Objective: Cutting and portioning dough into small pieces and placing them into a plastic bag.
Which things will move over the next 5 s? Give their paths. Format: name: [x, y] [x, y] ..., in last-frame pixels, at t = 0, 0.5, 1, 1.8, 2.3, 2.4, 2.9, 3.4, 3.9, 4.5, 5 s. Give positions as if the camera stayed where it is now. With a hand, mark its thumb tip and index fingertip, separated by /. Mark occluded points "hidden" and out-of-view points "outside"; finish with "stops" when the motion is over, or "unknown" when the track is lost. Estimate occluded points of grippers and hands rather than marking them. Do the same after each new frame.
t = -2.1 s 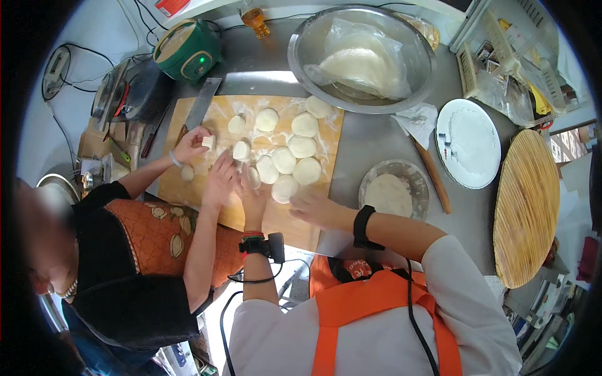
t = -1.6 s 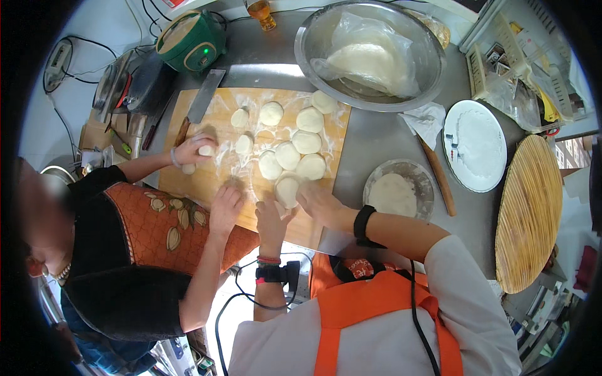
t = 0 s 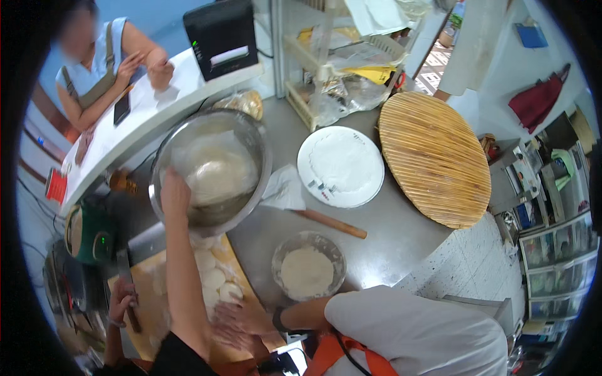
clear plastic bag: hidden hidden hidden [411, 4] [445, 6] [455, 4] [465, 15] [485, 153] [464, 176] [394, 234] [391, 235]
left hand: [195, 173]/[193, 163] [242, 149]/[239, 141] [352, 190]/[341, 173] [350, 152]/[346, 139] [452, 54]/[452, 38] [458, 37]/[459, 21] [468, 55]/[473, 53] [442, 142]/[435, 107] [439, 191]/[427, 184] [380, 259]/[381, 255] [394, 254]/[392, 257]
right hand: [234, 326]/[220, 314] [267, 258]/[259, 240] [442, 94]/[435, 98] [415, 28]/[417, 28] [451, 21]/[449, 26] [458, 16]/[456, 23] [467, 22]/[458, 17] [498, 145]/[488, 139] [475, 169]/[464, 168] [387, 199]/[379, 200] [402, 252]/[394, 247]

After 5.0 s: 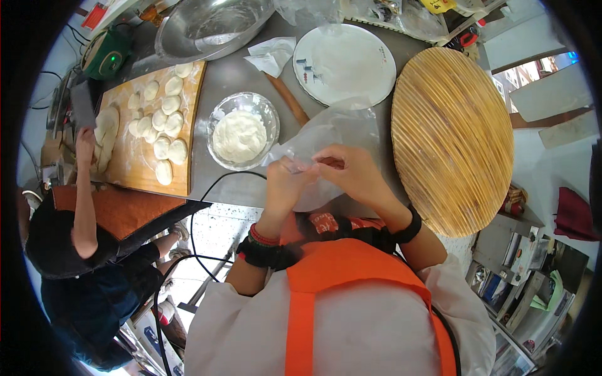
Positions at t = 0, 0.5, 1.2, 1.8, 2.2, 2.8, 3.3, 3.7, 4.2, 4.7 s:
clear plastic bag: [325, 143] [327, 144] [332, 152] [334, 148] [332, 154] [339, 208] [368, 202] [368, 214] [368, 206] [353, 201]
left hand: [316, 168]/[313, 169] [320, 157]/[321, 153] [332, 159]/[330, 151] [334, 161]/[331, 162] [329, 161]/[329, 159] [327, 174]/[353, 163] [338, 174]/[344, 167] [367, 147]/[360, 180] [360, 150]/[365, 161] [348, 131]/[354, 134]
right hand: [319, 168]/[318, 158] [326, 160]/[324, 152] [353, 152]/[355, 134] [339, 166]/[334, 163] [344, 160]/[332, 142] [384, 143]/[309, 129] [387, 170]/[393, 167] [372, 185]/[381, 182] [366, 154]/[373, 162] [350, 144]/[354, 148]

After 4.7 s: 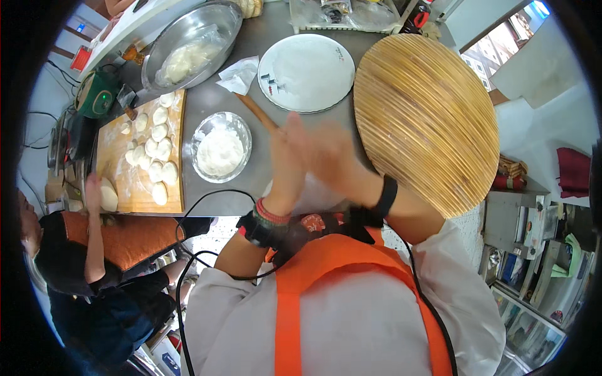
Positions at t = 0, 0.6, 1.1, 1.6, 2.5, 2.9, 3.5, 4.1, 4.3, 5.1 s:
clear plastic bag: [315, 188] [323, 173] [297, 148] [276, 138] [285, 151] [296, 155] [263, 214] [166, 241] [159, 213] [175, 115]
small bowl of flour: [221, 148] [221, 148] [221, 148] [221, 148] [221, 148] [221, 148] [221, 148] [253, 143] stops
left hand: [300, 126]/[308, 128] [304, 139]/[311, 152] [289, 159]/[284, 160] [290, 168]/[282, 166] [301, 161]/[302, 164] [235, 170]/[239, 163] [246, 206]/[246, 203] [164, 253]/[148, 228] [148, 199]/[148, 174] [167, 158]/[166, 143]
right hand: [299, 135]/[303, 137] [312, 106]/[328, 124] [305, 157]/[310, 151] [295, 166]/[303, 159] [308, 159]/[313, 161] [361, 112]/[362, 116] [249, 149]/[251, 146] [283, 135]/[287, 124] [260, 160]/[258, 138] [243, 129]/[240, 126]

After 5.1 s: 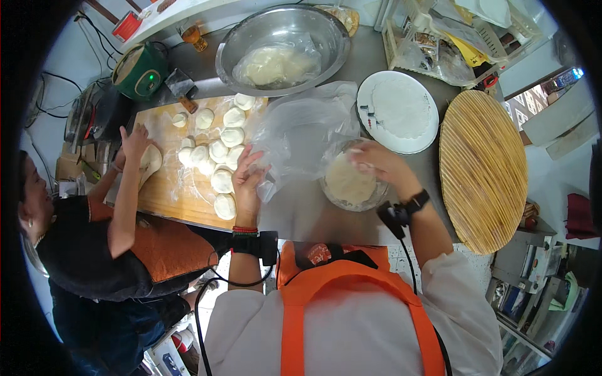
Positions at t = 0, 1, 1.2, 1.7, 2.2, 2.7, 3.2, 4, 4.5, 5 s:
clear plastic bag: [303, 132] [298, 146] stops
round dough piece: [225, 207] [225, 207] [225, 207] [236, 215] [226, 209] stops
round dough piece: [223, 180] [223, 180] [223, 180] [223, 180] [223, 180] [224, 176] [206, 191] [209, 184] [210, 185] [206, 190]
left hand: [263, 173]/[267, 155] [269, 161]/[267, 143] [251, 166]/[247, 154] [241, 211]/[226, 203] [243, 205]/[224, 194] [232, 185]/[232, 172] [218, 189]/[208, 179] [220, 184]/[206, 173] [225, 188]/[208, 175] [222, 193]/[205, 179]
right hand: [354, 160]/[349, 156] [309, 144]/[304, 132] [301, 152]/[296, 145] [246, 188]/[243, 175] [247, 197]/[241, 177] [250, 197]/[241, 186] [235, 201]/[231, 181] [226, 195]/[224, 179] [227, 186]/[222, 172] [236, 198]/[229, 180]

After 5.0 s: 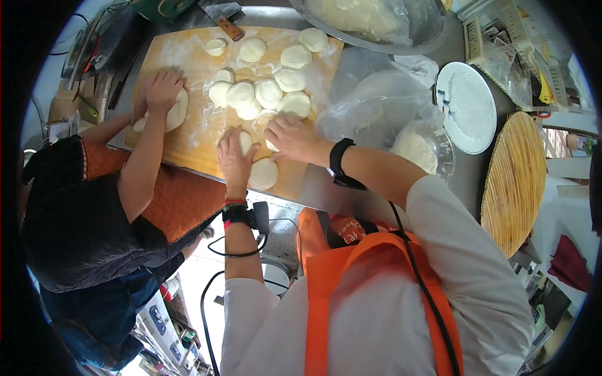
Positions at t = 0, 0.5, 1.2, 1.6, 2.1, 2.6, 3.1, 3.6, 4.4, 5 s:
clear plastic bag: [378, 113] [378, 113] [378, 113] [378, 113] [378, 113] [378, 113] [378, 113] [403, 109] [360, 107] [365, 112]
round dough piece: [263, 174] [263, 174] [265, 169] [269, 177] [262, 174] [262, 174] [262, 174] [262, 174] [269, 173] [281, 179]
round dough piece: [278, 140] [280, 136] [278, 137] [278, 145] [284, 139] [299, 144] [310, 166] [392, 141] [361, 86] [368, 104]
left hand: [257, 146]/[238, 127] [241, 143]/[227, 129] [267, 164]/[246, 154] [282, 174]/[261, 161] [292, 139]/[276, 133] [301, 144]/[292, 135] [310, 154]/[311, 147] [366, 123]/[362, 105] [291, 154]/[281, 139] [282, 169]/[271, 170]
right hand: [276, 155]/[271, 133] [253, 147]/[246, 123] [288, 135]/[280, 119] [279, 154]/[268, 141] [301, 130]/[299, 130] [302, 131]/[297, 135] [311, 142]/[297, 141] [397, 129]/[382, 122] [361, 110]/[358, 102] [351, 137]/[343, 136]

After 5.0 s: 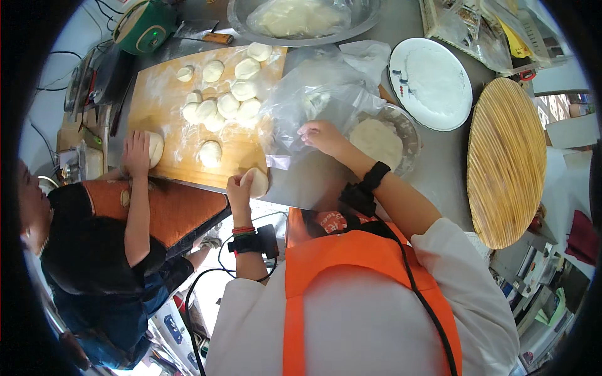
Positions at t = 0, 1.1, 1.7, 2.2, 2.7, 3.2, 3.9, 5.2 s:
clear plastic bag: [315, 108] [317, 94] [324, 97] [331, 98] [343, 114] [343, 108] [346, 107] [334, 100]
round dough piece: [210, 153] [210, 153] [210, 153] [210, 153] [210, 153] [210, 153] [210, 153] [339, 169]
left hand: [251, 172]/[244, 175] [311, 130]/[310, 125] [302, 157]/[297, 156] [288, 140]/[287, 131] [303, 151]/[308, 141] [303, 110]/[301, 98] [312, 128]/[306, 122] [332, 147]/[345, 136]
right hand: [304, 134]/[299, 134] [311, 123]/[309, 110] [327, 104]/[322, 93] [376, 106]/[372, 100] [373, 134]/[375, 126] [349, 100]/[344, 93] [348, 131]/[343, 123] [351, 89]/[323, 65]

